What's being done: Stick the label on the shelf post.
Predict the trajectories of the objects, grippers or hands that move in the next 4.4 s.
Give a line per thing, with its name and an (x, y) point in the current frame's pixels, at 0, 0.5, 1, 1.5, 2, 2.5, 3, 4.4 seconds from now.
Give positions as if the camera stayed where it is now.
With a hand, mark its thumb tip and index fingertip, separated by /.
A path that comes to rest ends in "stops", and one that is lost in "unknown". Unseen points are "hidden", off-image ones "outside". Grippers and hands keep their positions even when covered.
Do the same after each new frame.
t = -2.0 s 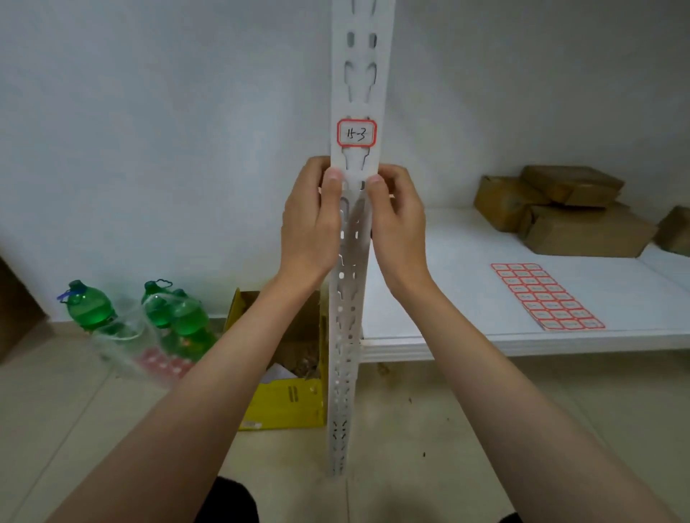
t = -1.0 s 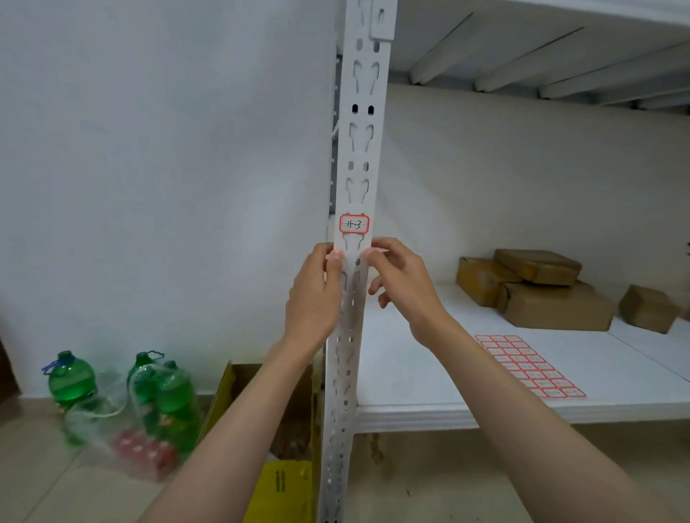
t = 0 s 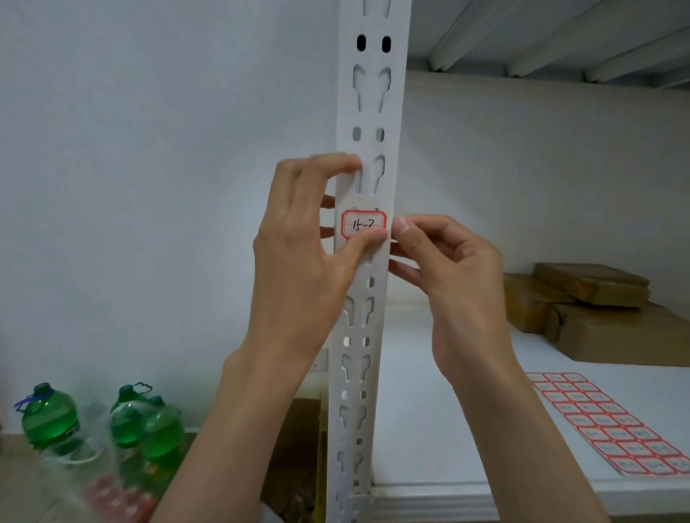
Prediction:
left hand: (389, 222)/(358, 171) (383, 220)/(374, 203) (381, 220)/(377, 218) (382, 222)/(376, 213) (375, 224)/(385, 212) (376, 228)/(391, 212) (376, 240)/(386, 219) (375, 240)/(367, 203)
right hand: (402, 222)/(392, 223) (395, 234)/(392, 223) (396, 239)/(390, 226) (394, 241)/(390, 225) (396, 253)/(393, 230) (398, 259)/(394, 234) (403, 261)/(391, 240) (406, 256)/(389, 240)

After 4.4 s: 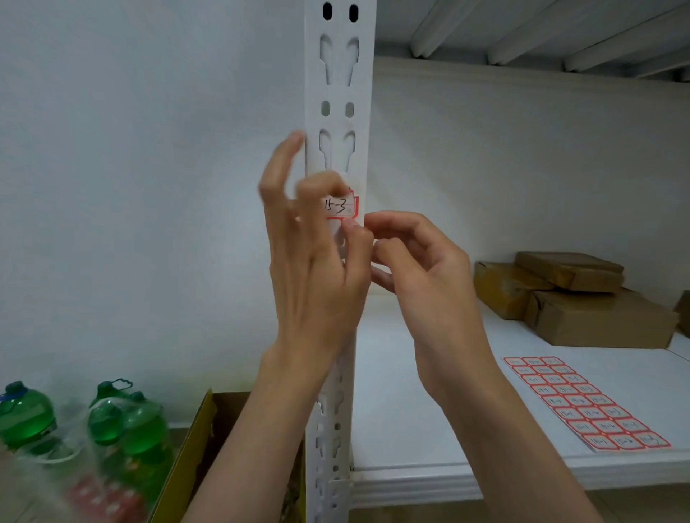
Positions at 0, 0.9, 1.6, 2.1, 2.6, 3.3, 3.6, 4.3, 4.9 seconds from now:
left hand: (348, 221)/(338, 182) (359, 185)/(333, 159) (348, 176)/(335, 163) (352, 175)/(341, 165) (309, 166)/(338, 177) (312, 165)/(337, 192) (310, 172)/(338, 186) (314, 215)/(333, 204) (346, 248)/(351, 235)
right hand: (379, 237)/(362, 221) (383, 230)/(357, 213) (383, 230)/(355, 213) (380, 231)/(354, 216) (339, 205)/(353, 182) (354, 187)/(349, 189) (381, 185)/(374, 191) (399, 263)/(397, 260) (411, 355)/(408, 355)

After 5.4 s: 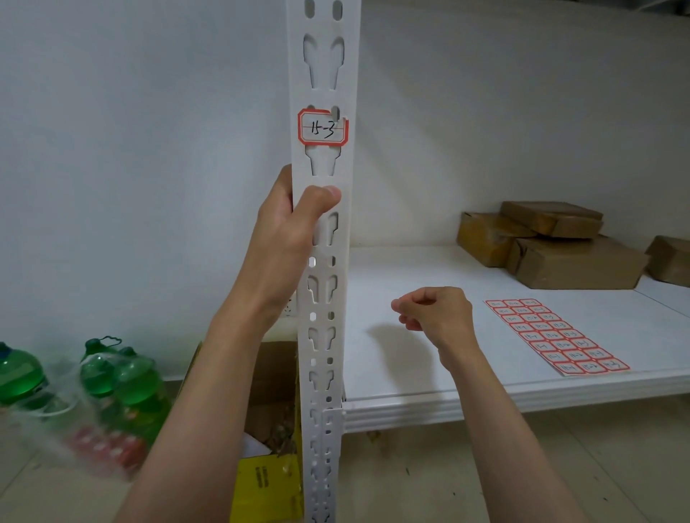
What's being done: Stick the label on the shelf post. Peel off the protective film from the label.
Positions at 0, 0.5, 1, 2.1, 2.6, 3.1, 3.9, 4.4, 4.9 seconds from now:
left hand: (333, 187)/(344, 164) (333, 189)/(341, 173) (321, 167)/(317, 143) (321, 90)/(316, 99) (304, 99)/(308, 100) (299, 73)/(292, 69) (376, 88)/(378, 71) (449, 184)/(443, 194) (405, 122)/(394, 112)
right hand: (398, 304)/(401, 309) (416, 324)/(409, 319) (420, 327)/(416, 322) (346, 124)/(346, 108) (358, 129)/(350, 120) (351, 118)/(347, 99) (391, 142)/(391, 153) (410, 264)/(402, 262) (417, 328)/(407, 324)

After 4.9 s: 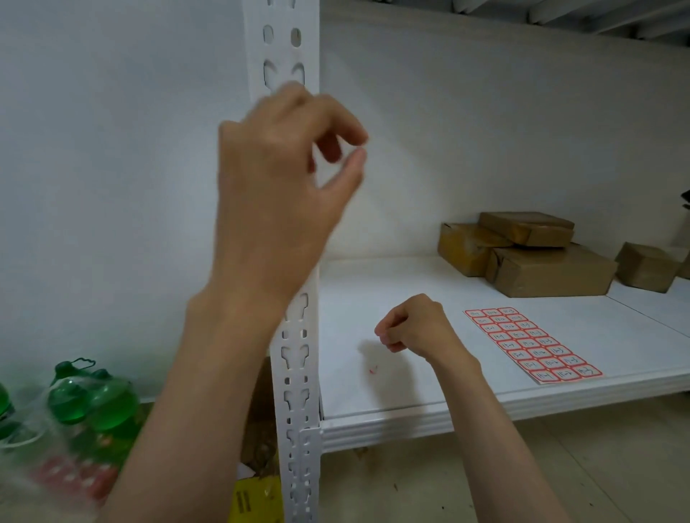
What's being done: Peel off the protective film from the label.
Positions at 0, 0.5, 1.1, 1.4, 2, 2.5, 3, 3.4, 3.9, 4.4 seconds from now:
left hand: (366, 144)/(356, 134) (308, 132)/(247, 113) (297, 139)/(268, 111) (308, 130)/(291, 127) (301, 129)/(291, 143) (322, 124)/(291, 137) (316, 125)/(290, 148) (259, 115)/(262, 159) (266, 107)/(256, 151) (270, 107)/(265, 151)
right hand: (395, 342)/(386, 338) (384, 308)/(374, 310) (362, 152)/(342, 164) (330, 151)/(311, 126) (336, 159)/(310, 129) (335, 169)/(314, 128) (342, 170)/(315, 125) (320, 140)/(326, 135) (308, 140)/(315, 137) (311, 135)/(315, 138)

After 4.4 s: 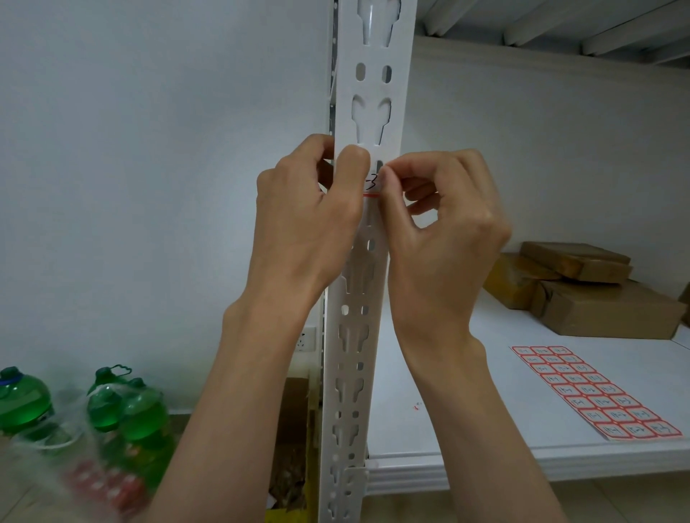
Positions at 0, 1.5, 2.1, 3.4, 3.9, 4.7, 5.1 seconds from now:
left hand: (355, 140)/(353, 184) (361, 145)/(357, 179) (362, 147)/(368, 177) (479, 220)/(482, 215) (469, 236)/(468, 243) (485, 232)/(496, 228) (490, 234)/(499, 230)
right hand: (391, 167)/(394, 170) (451, 159)/(434, 163) (393, 175)/(396, 161) (490, 223)/(480, 222) (476, 238)/(464, 236) (501, 245)/(489, 241) (494, 246)/(464, 241)

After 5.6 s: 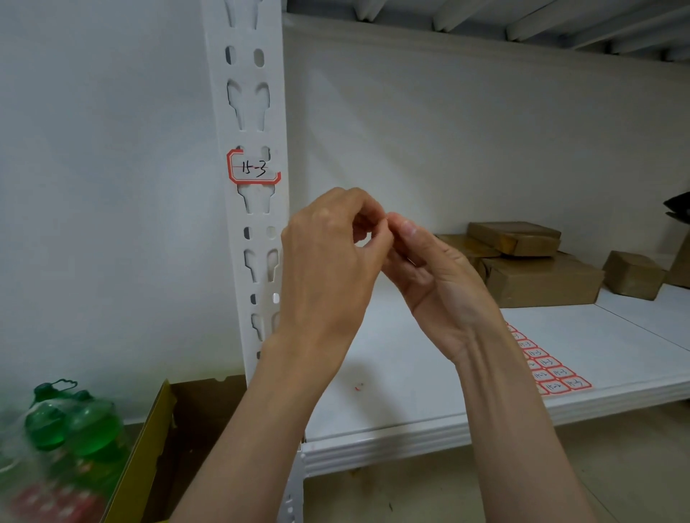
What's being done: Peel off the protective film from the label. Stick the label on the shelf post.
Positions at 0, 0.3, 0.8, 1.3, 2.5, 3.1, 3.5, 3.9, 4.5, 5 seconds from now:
red-bordered white label marked 15-3: (253, 167) (253, 167) (253, 167) (253, 167) (258, 167) (254, 172) (258, 178) stops
left hand: (383, 218)/(383, 222) (382, 228)/(394, 232) (370, 240)/(388, 245) (369, 252)/(383, 257) (269, 159)/(248, 152) (271, 168)/(256, 164) (268, 164)/(252, 171) (266, 166)/(261, 165) (273, 171)/(265, 171) (265, 172)/(260, 169)
right hand: (401, 228)/(379, 222) (395, 238)/(378, 242) (375, 277)/(360, 282) (360, 339)/(363, 343) (330, 193)/(303, 164) (325, 196)/(292, 170) (324, 198)/(293, 171) (325, 196)/(291, 174) stops

